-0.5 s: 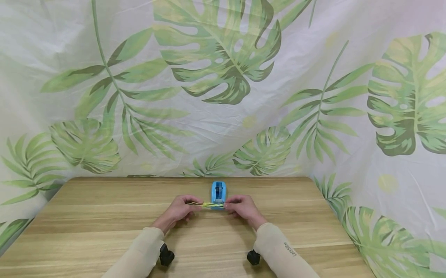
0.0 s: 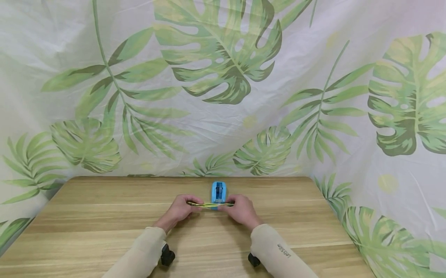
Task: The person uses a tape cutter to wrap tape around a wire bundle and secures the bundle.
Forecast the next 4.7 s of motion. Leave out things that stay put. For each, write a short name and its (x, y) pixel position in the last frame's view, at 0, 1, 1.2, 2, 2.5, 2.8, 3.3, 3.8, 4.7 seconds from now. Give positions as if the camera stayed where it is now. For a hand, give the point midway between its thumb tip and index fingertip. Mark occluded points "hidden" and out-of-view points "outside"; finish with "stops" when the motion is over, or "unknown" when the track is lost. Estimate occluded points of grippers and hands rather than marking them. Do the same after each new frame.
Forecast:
left hand: (195, 205) (204, 199) (208, 200) (208, 201) (208, 200) (209, 198) (194, 198) (193, 202) (195, 204)

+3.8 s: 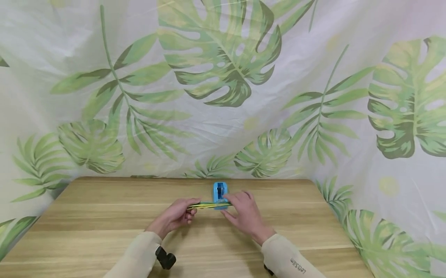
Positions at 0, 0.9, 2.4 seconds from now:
left hand: (194, 202) (196, 204) (193, 211)
right hand: (214, 203) (210, 209) (222, 210)

